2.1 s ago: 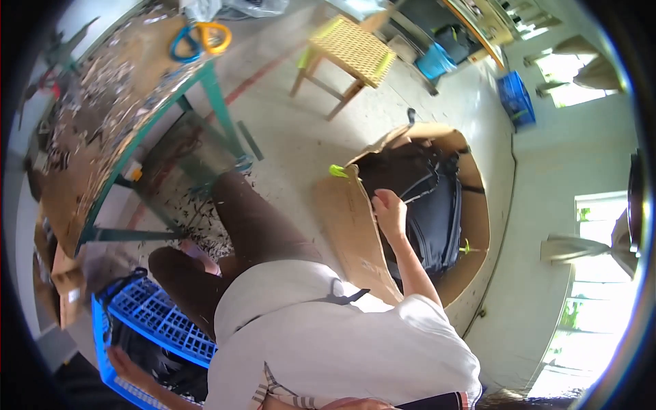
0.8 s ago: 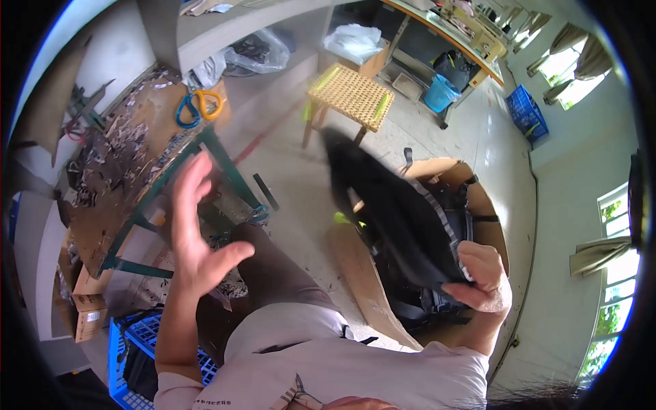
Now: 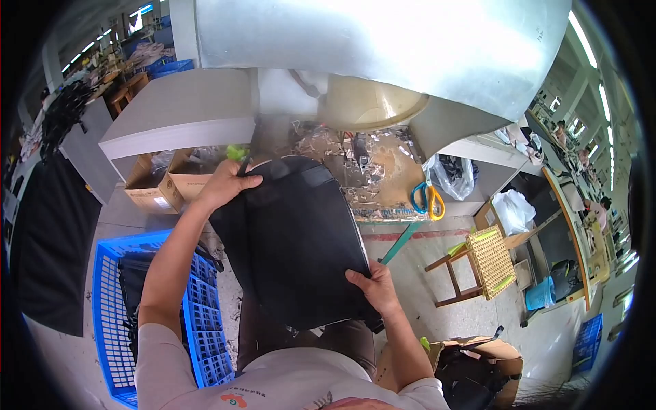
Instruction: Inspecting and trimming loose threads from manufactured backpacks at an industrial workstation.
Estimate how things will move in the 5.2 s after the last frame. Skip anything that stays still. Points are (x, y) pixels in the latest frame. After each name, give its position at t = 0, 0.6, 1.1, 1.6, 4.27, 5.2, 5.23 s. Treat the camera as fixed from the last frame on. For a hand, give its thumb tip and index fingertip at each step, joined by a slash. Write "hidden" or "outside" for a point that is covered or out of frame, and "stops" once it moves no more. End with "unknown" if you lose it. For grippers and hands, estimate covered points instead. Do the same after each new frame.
black and beige backpack: (297, 244) (301, 225) (285, 253) (256, 239) (225, 296) (284, 224) (286, 222)
left hand: (263, 181)/(258, 180) (295, 154)/(282, 150) (222, 230)/(227, 208) (210, 229)/(211, 210) (178, 262)/(174, 232) (261, 155)/(254, 150) (266, 152)/(257, 148)
right hand: (349, 276)/(347, 269) (347, 262)/(345, 256) (320, 320)/(323, 310) (365, 283)/(372, 251) (300, 281)/(300, 273) (346, 245)/(346, 242) (349, 241)/(348, 239)

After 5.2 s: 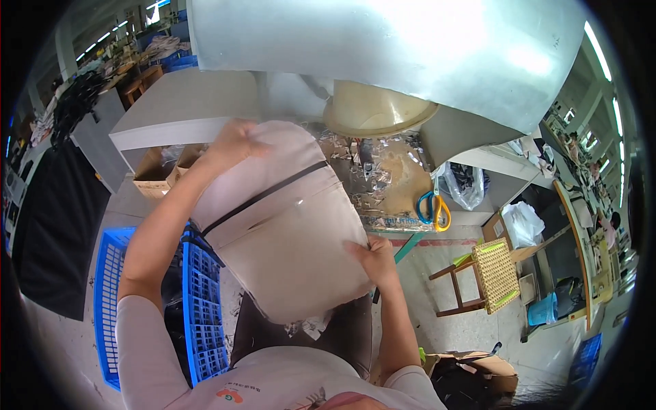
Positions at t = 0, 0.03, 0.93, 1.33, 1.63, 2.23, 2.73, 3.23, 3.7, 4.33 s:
black and beige backpack: (285, 223) (288, 222) (314, 227) (313, 233) (307, 248) (187, 272) (222, 219) (284, 196) (294, 201) (305, 214)
left hand: (267, 153)/(260, 148) (272, 150)/(264, 146) (306, 159)/(304, 151) (306, 167)/(299, 161) (294, 178)/(281, 166) (135, 282)/(131, 255) (149, 239)/(154, 217) unknown
right hand: (348, 248)/(349, 244) (352, 244)/(352, 242) (372, 255)/(374, 255) (378, 260)/(379, 262) (376, 261)/(385, 261) (285, 277)/(297, 242) (307, 281)/(306, 279) (365, 214)/(362, 211) (376, 226)/(375, 221) (396, 236)/(395, 229)

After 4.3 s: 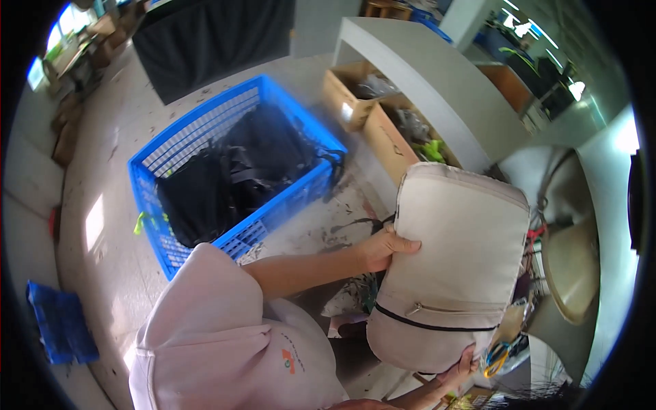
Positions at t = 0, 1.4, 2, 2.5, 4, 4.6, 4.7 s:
black and beige backpack: hidden outside outside outside (476, 232) (432, 286) (432, 267)
left hand: (417, 242)/(425, 223) (343, 310)/(353, 308) (356, 359)/(374, 360) (384, 403)/outside (510, 142)/(513, 131) (415, 251)/(439, 236) (417, 225)/(434, 207)
right hand: (470, 343)/(472, 337) outside outside outside (487, 292)/(486, 288) (504, 300)/(505, 277) (486, 334)/(494, 309)

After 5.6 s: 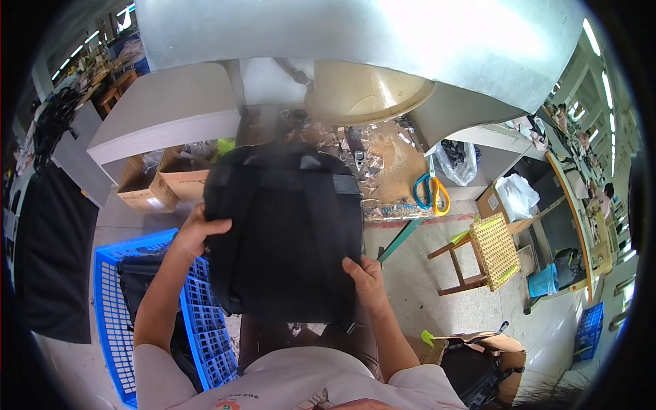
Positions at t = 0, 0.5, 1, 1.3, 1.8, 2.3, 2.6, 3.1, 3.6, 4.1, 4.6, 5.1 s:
black and beige backpack: (285, 234) (160, 264) (252, 255) (282, 238) (307, 228) (302, 219) (306, 229) (165, 309) (194, 238) (252, 195) (273, 201) (287, 211)
left hand: (228, 224)/(228, 199) (151, 291)/(147, 282) (168, 217)/(175, 196) (207, 190)/(209, 183) (242, 166)/(241, 165) (230, 156)/(227, 156) (230, 185)/(202, 149) (114, 320)/(102, 295) (139, 309)/(139, 275) (203, 253)/(211, 227) (225, 247)/(238, 225) (239, 250)/(251, 231)
right hand: (343, 256)/(336, 257) (203, 356)/(198, 306) (311, 312)/(290, 284) (345, 265)/(338, 246) (372, 235)/(366, 222) (364, 215)/(356, 204) (364, 239)/(356, 226) (278, 273)/(284, 265) (298, 300)/(295, 287) (348, 210)/(350, 207) (358, 201)/(362, 198) (376, 217)/(378, 208)

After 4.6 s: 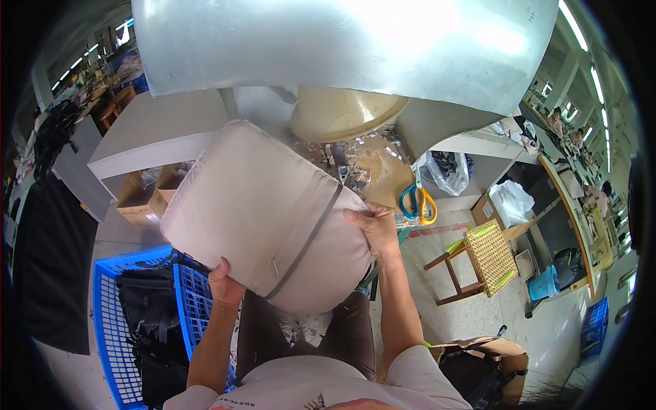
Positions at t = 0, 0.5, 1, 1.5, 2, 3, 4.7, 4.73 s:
black and beige backpack: (269, 217) (280, 227) (285, 227) (195, 286) (162, 315) stops
black and beige backpack: hidden hidden hidden hidden (456, 372) (489, 392) (274, 219) (282, 227)
left hand: (221, 260)/(233, 240) (234, 263)/(246, 246) (242, 266)/(251, 245) (158, 326)/(162, 304) (99, 348)/(95, 341) (410, 339)/(416, 298) (198, 171)/(197, 157) (203, 187)/(198, 155)
right hand: (346, 214)/(350, 212) (364, 229)/(365, 221) (370, 229)/(371, 220) (286, 275)/(282, 262) (371, 324)/(372, 312) outside (347, 241)/(347, 222) (342, 245)/(341, 225)

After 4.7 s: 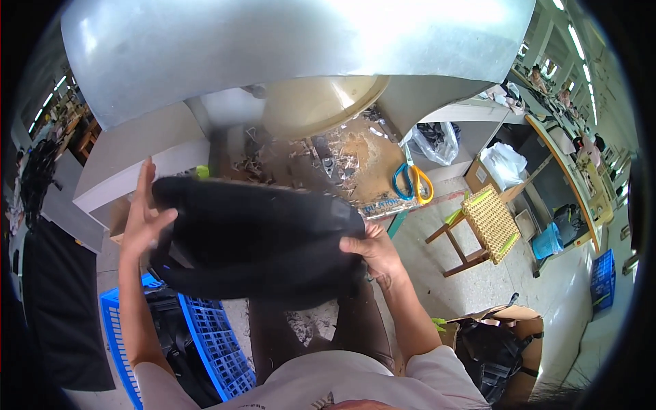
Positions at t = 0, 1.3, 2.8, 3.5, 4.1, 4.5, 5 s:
black and beige backpack: (256, 244) (264, 261) (280, 258) (287, 254) (231, 305) (182, 291) (261, 257)
left hand: (177, 208)/(166, 175) (207, 261)/(206, 244) (211, 206)/(207, 198) (234, 205)/(229, 199) (184, 300)/(179, 289) (120, 307)/(123, 291) (203, 280)/(198, 258)
right hand: (331, 241)/(327, 219) (325, 267)/(325, 252) (354, 236)/(347, 227) (373, 245)/(367, 235) (295, 267)/(299, 232) (275, 358)/(262, 339) (340, 225)/(337, 214)

